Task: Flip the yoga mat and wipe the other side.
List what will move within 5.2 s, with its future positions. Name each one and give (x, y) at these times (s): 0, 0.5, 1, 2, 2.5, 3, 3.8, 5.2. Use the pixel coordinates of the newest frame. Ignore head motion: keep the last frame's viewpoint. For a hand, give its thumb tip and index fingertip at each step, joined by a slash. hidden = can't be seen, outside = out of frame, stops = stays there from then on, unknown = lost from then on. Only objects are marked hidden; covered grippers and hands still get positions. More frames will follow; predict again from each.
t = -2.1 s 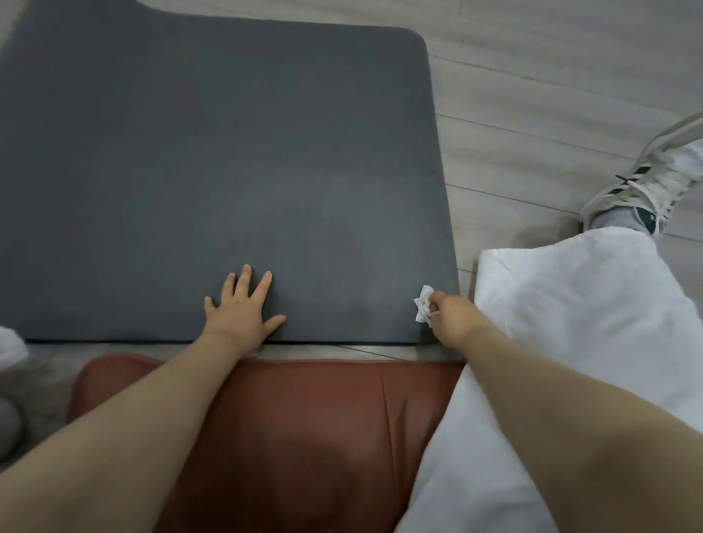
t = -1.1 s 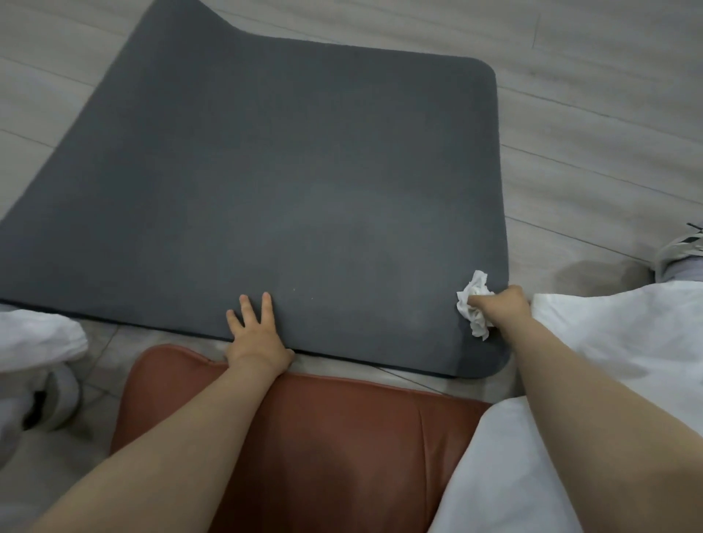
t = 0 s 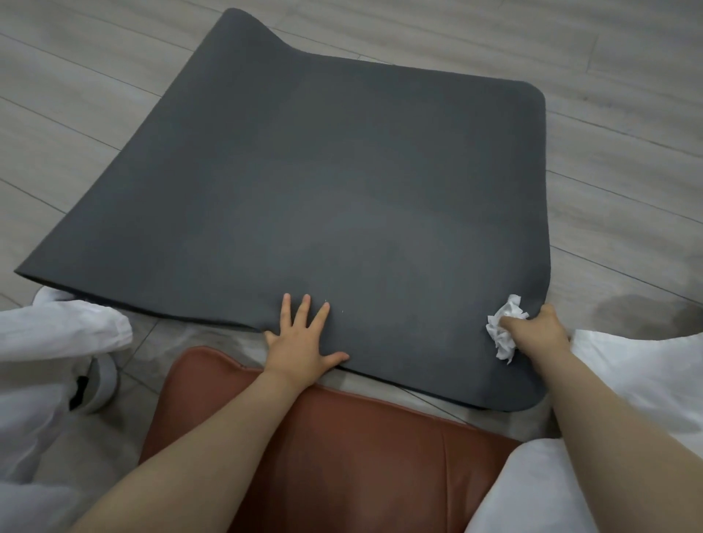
dark gray yoga mat: (324, 209) (342, 192) (347, 200) (311, 153) (304, 151) (312, 159) (320, 150) (374, 190)
crumpled white wipe: (504, 327) (512, 339) (477, 336) (331, 306) (388, 300) (392, 260) (385, 244) (354, 271)
left hand: (348, 352)/(324, 300) (335, 298)/(329, 259) (277, 299)/(228, 276) (272, 261)/(254, 225) (351, 346)/(343, 295) (327, 339)/(343, 290) (318, 340)/(342, 286) (263, 305)/(277, 259)
right hand: (508, 319)/(526, 319) (520, 329)/(539, 332) (486, 325)/(503, 330) (343, 299)/(352, 311) (404, 295)/(404, 294) (403, 305)/(388, 263) (402, 271)/(379, 253) (340, 300)/(352, 267)

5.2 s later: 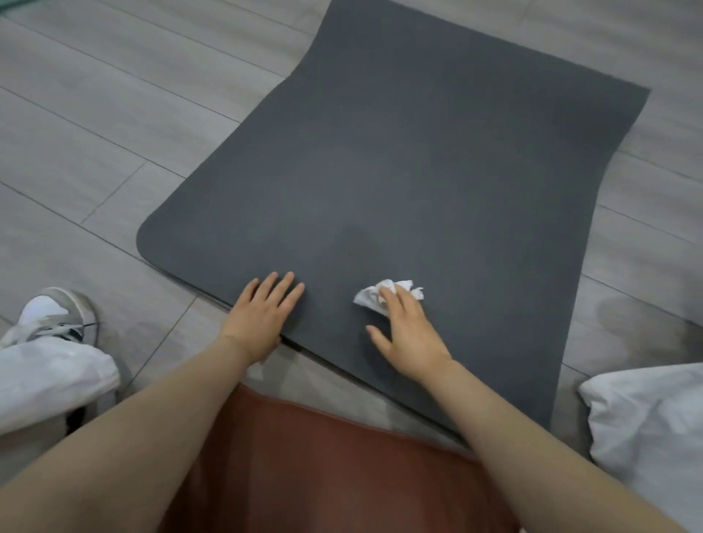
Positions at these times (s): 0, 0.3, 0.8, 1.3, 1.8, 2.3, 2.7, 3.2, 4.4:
dark gray yoga mat: (406, 209) (399, 209) (400, 208) (414, 222) (394, 214) stops
crumpled white wipe: (384, 295) (484, 319) (484, 327) (492, 393) (476, 260) (403, 208) (548, 244) (409, 217) (467, 238)
left hand: (281, 326)/(298, 277) (323, 354)/(356, 312) (312, 330)/(361, 307) (329, 395)/(340, 352) (321, 332)/(308, 293) (331, 280)/(307, 256) (329, 281)/(306, 253) (350, 292)/(308, 251) (351, 335)/(316, 260)
right hand: (369, 327)/(380, 290) (450, 349)/(478, 313) (457, 355)/(474, 318) (489, 413)/(486, 393) (470, 283)/(472, 255) (370, 224)/(387, 209) (537, 258)/(541, 247) (397, 247)/(404, 227) (471, 245)/(472, 240)

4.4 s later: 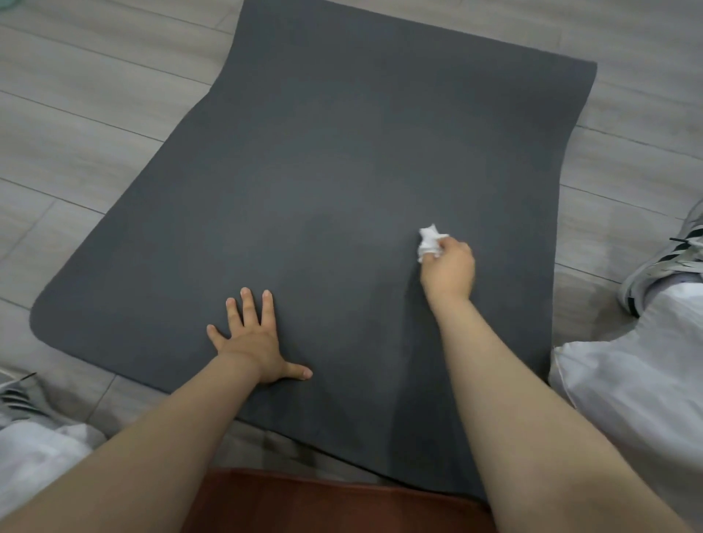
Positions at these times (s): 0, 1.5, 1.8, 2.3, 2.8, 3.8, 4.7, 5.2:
crumpled white wipe: (431, 243) (286, 294) (528, 302) (357, 290) (264, 345) (499, 357) (377, 358) (470, 404)
left hand: (313, 374)/(264, 291) (312, 377)/(263, 291) (314, 376)/(264, 291) (312, 375)/(263, 292) (300, 405)/(263, 344) (295, 426)/(257, 353) (286, 415)/(247, 352) (287, 417)/(238, 354)
right hand: (435, 250)/(437, 244) (307, 310)/(303, 299) (524, 324)/(525, 324) (374, 314)/(373, 303) (286, 361)/(279, 344) (498, 375)/(508, 373) (375, 374)/(389, 387) (498, 423)/(502, 417)

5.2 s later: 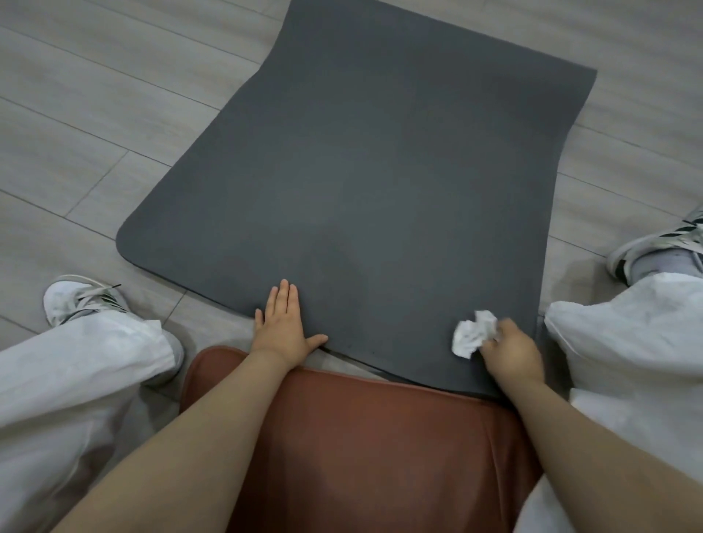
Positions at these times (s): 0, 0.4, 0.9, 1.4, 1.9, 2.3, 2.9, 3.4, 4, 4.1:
crumpled white wipe: (473, 333) (423, 337) (384, 331) (484, 358) (336, 351) (429, 361) (340, 344) (495, 374) (342, 357) (342, 363)
left hand: (327, 333)/(288, 282) (325, 332)/(290, 283) (323, 329)/(290, 283) (319, 329)/(292, 285) (297, 327)/(293, 286) (294, 323)/(293, 286) (302, 324)/(293, 287) (303, 326)/(294, 287) (292, 310)/(274, 278) (294, 308)/(276, 278)
right hand: (494, 346)/(498, 343) (448, 345)/(438, 304) (387, 328)/(388, 316) (494, 358)/(500, 346) (345, 358)/(333, 349) (440, 349)/(434, 345) (350, 353)/(346, 342) (505, 377)/(511, 377) (355, 363)/(346, 357) (345, 362)/(339, 360)

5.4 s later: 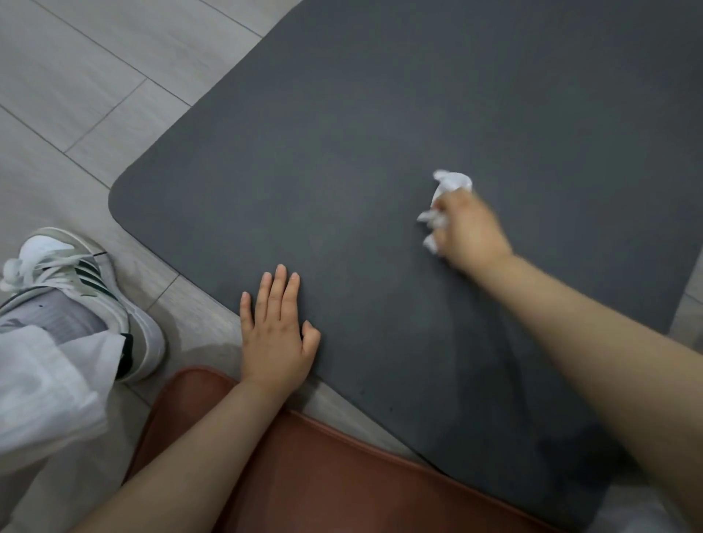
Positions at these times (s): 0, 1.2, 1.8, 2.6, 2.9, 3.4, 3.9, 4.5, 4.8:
crumpled white wipe: (443, 203) (405, 352) (410, 438) (399, 395) (408, 433) (616, 223) (517, 279) (500, 357) (553, 312)
left hand: (303, 324)/(291, 278) (355, 308)/(348, 267) (345, 309)/(345, 268) (342, 309)/(346, 267) (343, 309)/(346, 269) (342, 311)/(344, 269) (343, 310)/(345, 268) (346, 313)/(343, 269) (437, 343)/(435, 296)
right hand: (438, 221)/(435, 212) (421, 359)/(419, 355) (431, 443)/(419, 432) (426, 409)/(397, 380) (427, 429)/(406, 412) (607, 240)/(623, 215) (535, 287)/(536, 278) (525, 364)/(520, 352) (574, 343)/(560, 324)

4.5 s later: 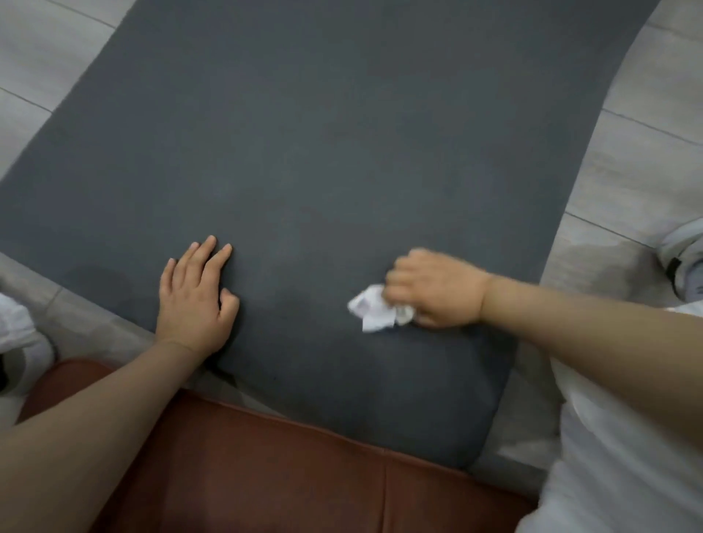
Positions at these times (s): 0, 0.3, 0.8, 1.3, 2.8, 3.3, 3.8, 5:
crumpled white wipe: (379, 309) (429, 256) (462, 203) (430, 447) (465, 333) (553, 170) (502, 304) (333, 329)
left hand: (224, 292)/(223, 251) (314, 306)/(311, 260) (343, 311)/(355, 270) (343, 310)/(354, 271) (355, 321)/(359, 268) (352, 319)/(357, 269) (354, 317)/(359, 265) (222, 362)/(221, 286)
right hand: (403, 311)/(399, 301) (450, 282)/(439, 267) (478, 220)/(477, 202) (461, 429)/(445, 430) (483, 341)/(488, 331) (568, 189)/(572, 172) (499, 327)/(510, 324) (298, 416)/(351, 332)

